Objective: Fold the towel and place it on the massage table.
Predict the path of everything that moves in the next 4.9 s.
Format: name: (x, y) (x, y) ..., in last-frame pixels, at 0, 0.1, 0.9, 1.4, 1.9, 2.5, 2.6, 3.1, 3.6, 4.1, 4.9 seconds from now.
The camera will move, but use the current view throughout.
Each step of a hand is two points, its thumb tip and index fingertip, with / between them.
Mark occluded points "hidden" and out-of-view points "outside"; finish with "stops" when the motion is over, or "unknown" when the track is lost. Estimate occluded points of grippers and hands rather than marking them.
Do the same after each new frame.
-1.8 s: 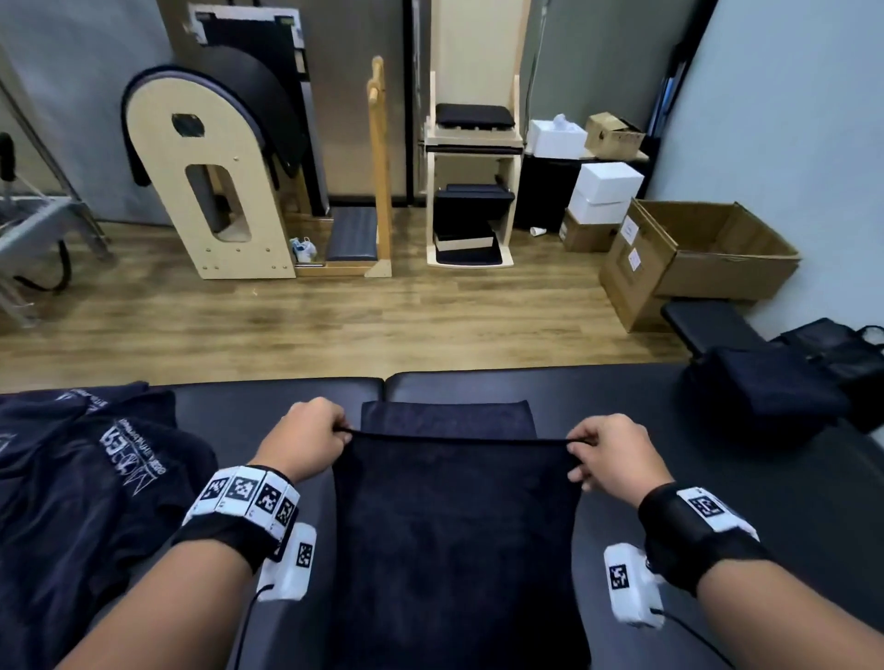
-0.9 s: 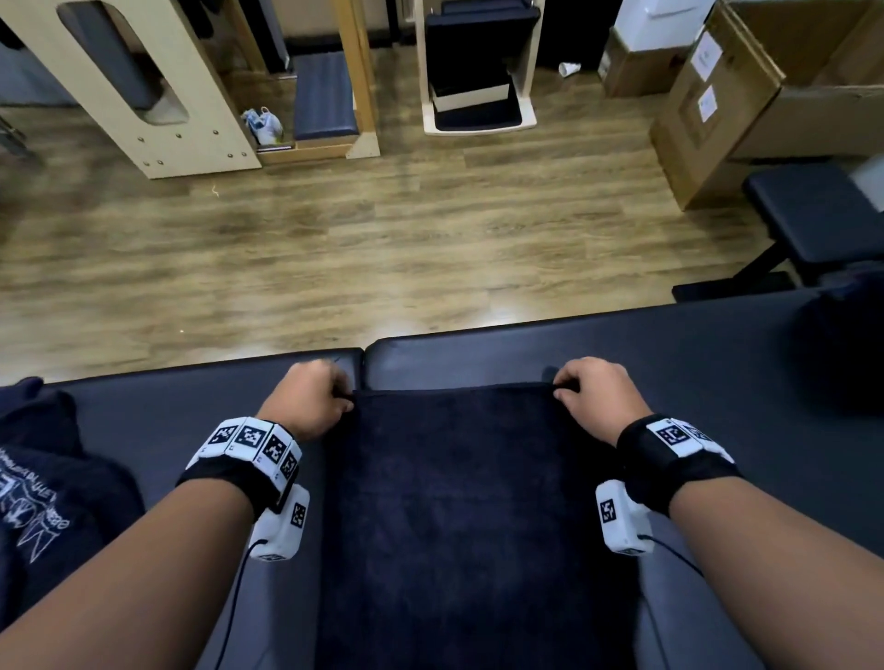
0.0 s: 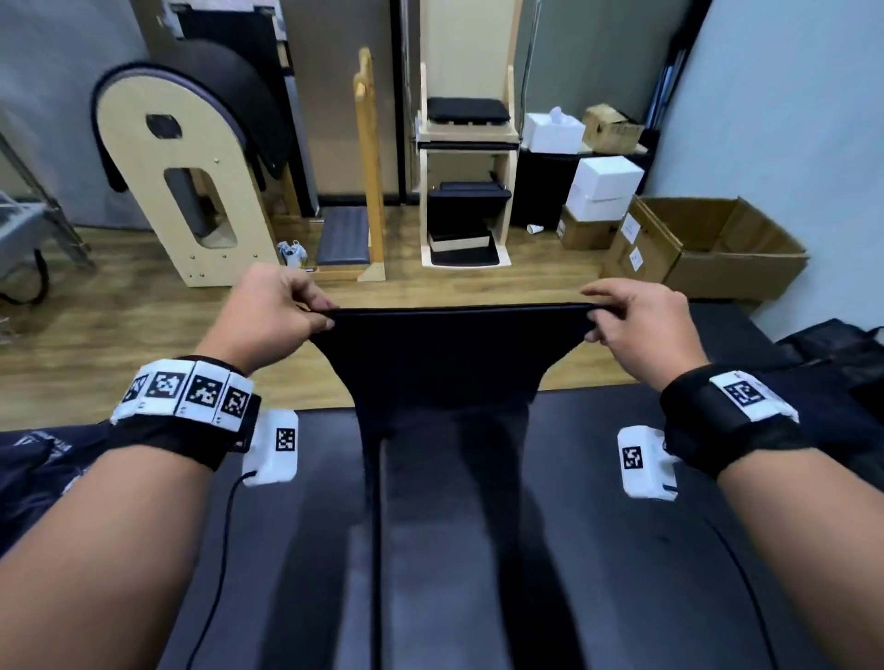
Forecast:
dark navy towel with logo: (449, 366) (471, 342) outside (505, 635) (474, 598) (547, 658) outside outside (597, 639) (577, 570) (569, 572)
left hand: (326, 328)/(318, 322) (326, 365)/(319, 360) outside (371, 592)/(371, 598) (379, 577)/(390, 559) outside outside outside outside (533, 510)/(523, 497) (533, 561)/(505, 554)
right hand: (601, 312)/(581, 302) (618, 341)/(597, 329) outside (608, 545)/(599, 553) (544, 606)/(537, 572) outside/(545, 643) outside/(563, 669) outside outside (630, 543)/(625, 526) (612, 586)/(623, 593)

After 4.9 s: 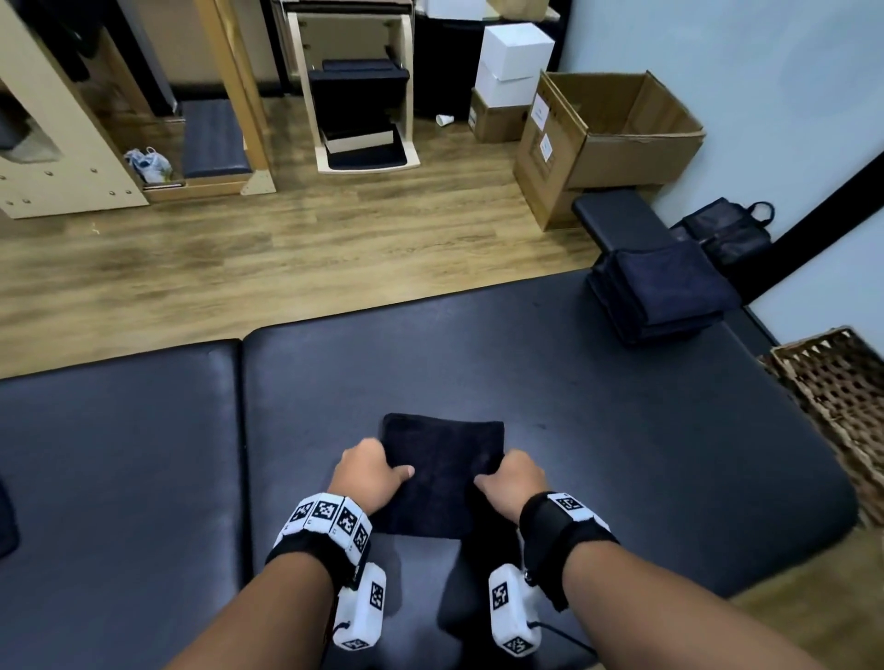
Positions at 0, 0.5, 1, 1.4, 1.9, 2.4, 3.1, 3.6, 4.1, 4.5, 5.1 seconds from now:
dark navy towel with logo: (439, 475) (513, 474) (653, 417) (673, 377) (665, 382) (686, 376) stops
left hand: (412, 469)/(386, 467) (501, 469)/(485, 468) (655, 408)/(651, 408) (675, 375)/(662, 371) (671, 396)/(645, 356) (610, 518)/(601, 516) outside outside outside outside outside
right hand: (485, 478)/(495, 482) (570, 473)/(570, 477) (719, 401)/(722, 404) (734, 363)/(731, 355) (736, 376)/(704, 332) (694, 440)/(652, 426) outside outside outside outside outside

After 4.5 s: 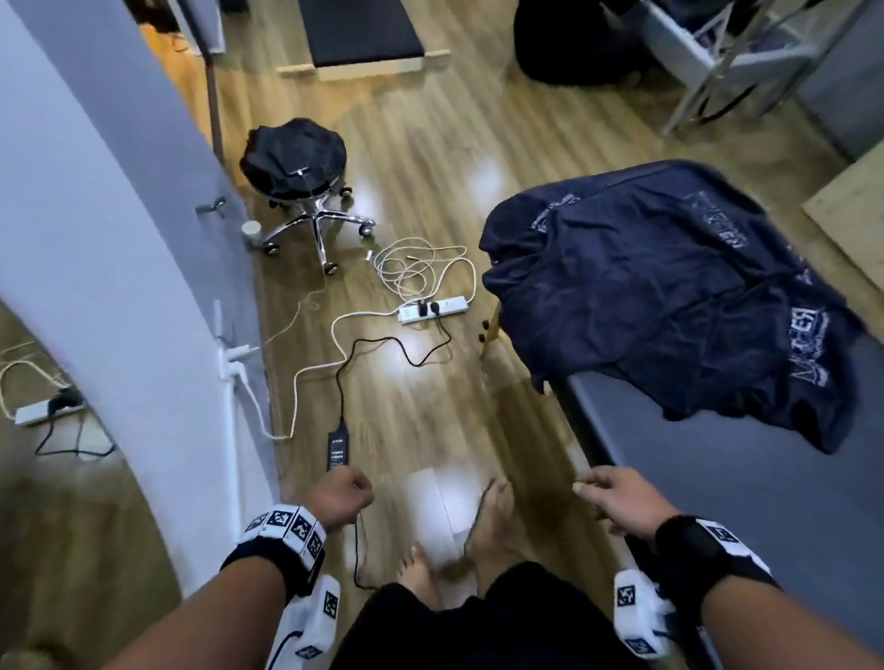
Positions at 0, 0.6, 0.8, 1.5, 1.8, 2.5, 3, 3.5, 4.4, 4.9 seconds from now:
dark navy towel with logo: (628, 283) (628, 283) (628, 283) (639, 287) (653, 325) (747, 500) (797, 585) (843, 611) outside outside
left hand: (368, 498)/(368, 505) (514, 293)/(512, 295) (549, 278)/(548, 279) (634, 261)/(638, 260) (661, 268)/(666, 272) outside outside outside outside outside
right hand: (577, 490)/(580, 491) (608, 358)/(598, 340) (603, 347)/(597, 345) (671, 268)/(684, 284) (719, 367)/(723, 365) outside outside outside outside unknown

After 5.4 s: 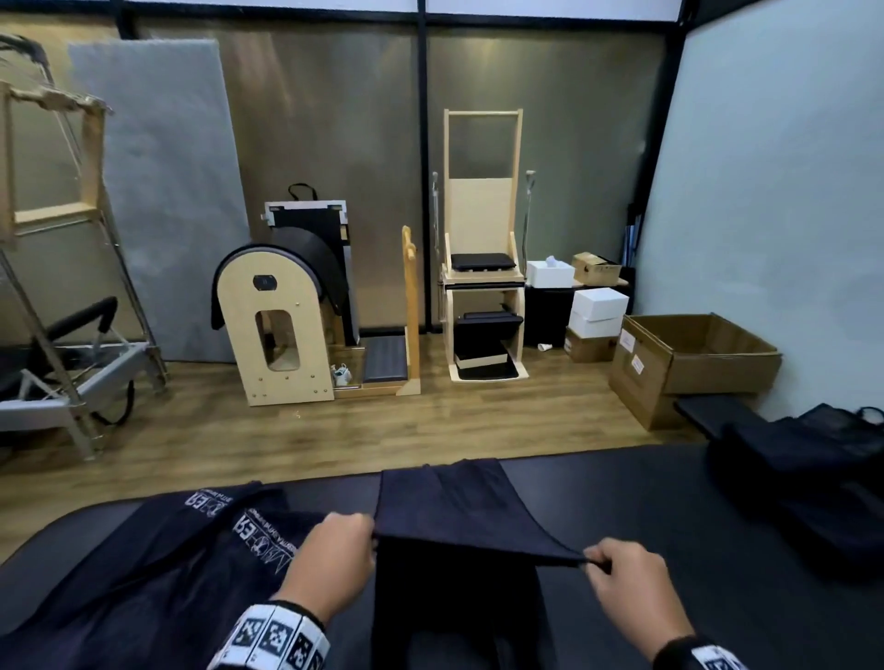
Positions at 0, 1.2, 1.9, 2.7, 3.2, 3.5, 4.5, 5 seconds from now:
dark navy towel with logo: (459, 518) (490, 626) (473, 602) (465, 567) (450, 401) (488, 517) (523, 621) (498, 615)
left hand: (369, 545)/(359, 555) (385, 571)/(383, 582) (385, 549)/(388, 550) (384, 494)/(377, 493) (378, 419)/(377, 419) (407, 582)/(421, 573) (415, 611)/(420, 609) (412, 589)/(420, 576)
right hand: (588, 573)/(586, 579) (586, 558)/(572, 566) (529, 532)/(524, 531) (536, 480)/(530, 484) (561, 406)/(553, 398) (607, 565)/(590, 569) (595, 567)/(594, 567) (559, 566)/(554, 553)

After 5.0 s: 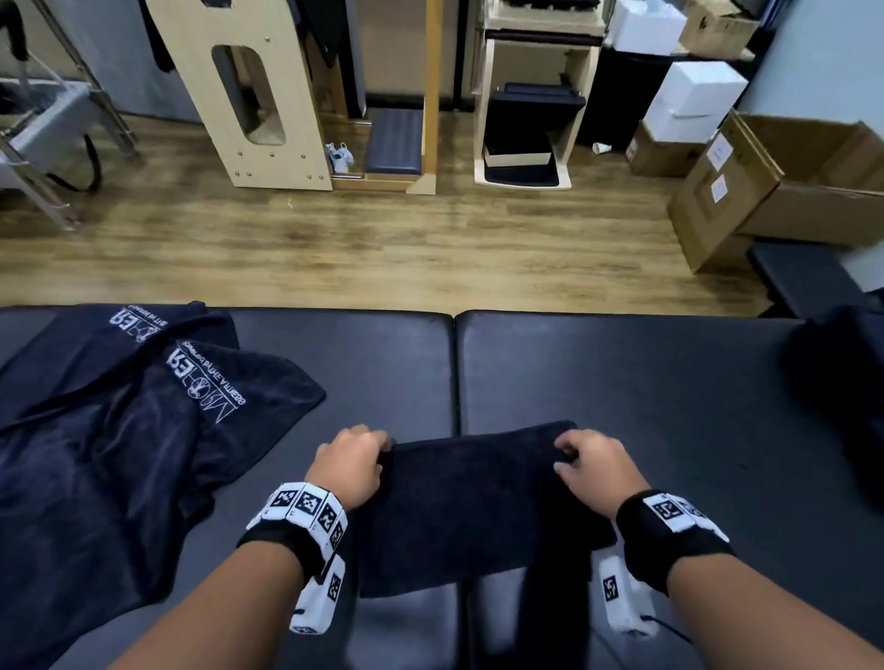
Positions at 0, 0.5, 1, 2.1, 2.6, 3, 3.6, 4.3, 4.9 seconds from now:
dark navy towel with logo: (472, 508) (473, 523) (497, 547) (517, 498) (524, 491) (521, 489) (527, 519) (759, 652) outside
left hand: (373, 465)/(387, 449) (375, 534)/(368, 515) (418, 664)/(412, 635) (489, 488)/(498, 479) (503, 499)/(527, 455) (497, 475)/(515, 438) (509, 494)/(485, 492) (828, 666)/(809, 660) outside
right hand: (560, 467)/(557, 448) (518, 522)/(512, 486) outside/(521, 613) (587, 538)/(579, 514) (554, 515)/(560, 480) (560, 510)/(578, 444) (573, 534)/(580, 531) outside outside

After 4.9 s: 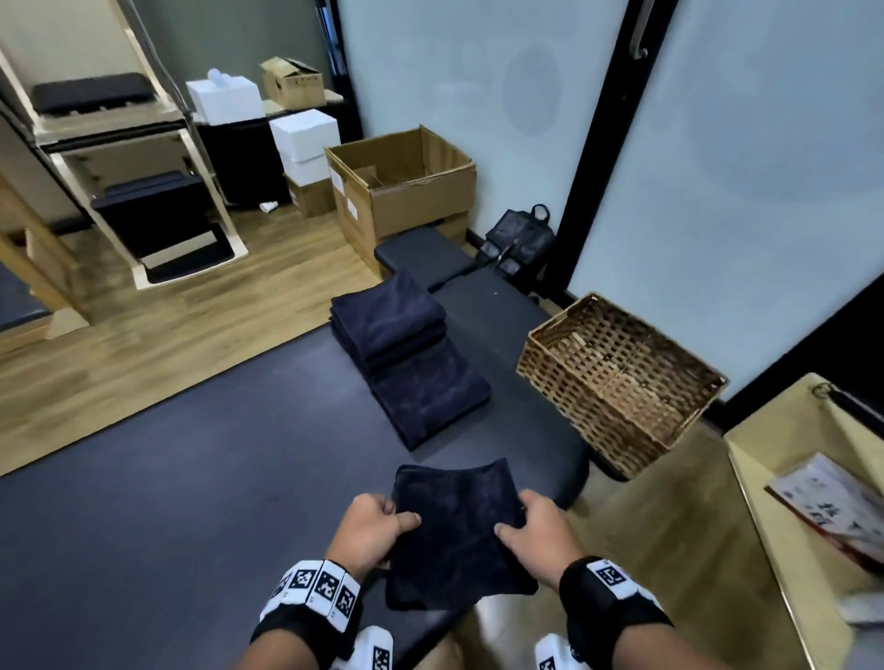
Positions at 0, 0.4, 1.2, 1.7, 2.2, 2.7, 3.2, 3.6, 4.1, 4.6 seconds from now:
dark navy towel with logo: (459, 535) (452, 442) (429, 408) (425, 410) (424, 394) (424, 394) hidden hidden hidden hidden
left hand: (417, 519)/(389, 516) (416, 423)/(393, 424) (422, 411)/(399, 403) (425, 410)/(391, 381) (419, 547)/(414, 567) outside outside outside unknown
right hand: (498, 527)/(507, 519) (484, 406)/(489, 399) (474, 368)/(466, 350) (478, 390)/(439, 354) (447, 436)/(432, 441) (446, 605)/(437, 611) outside outside outside outside

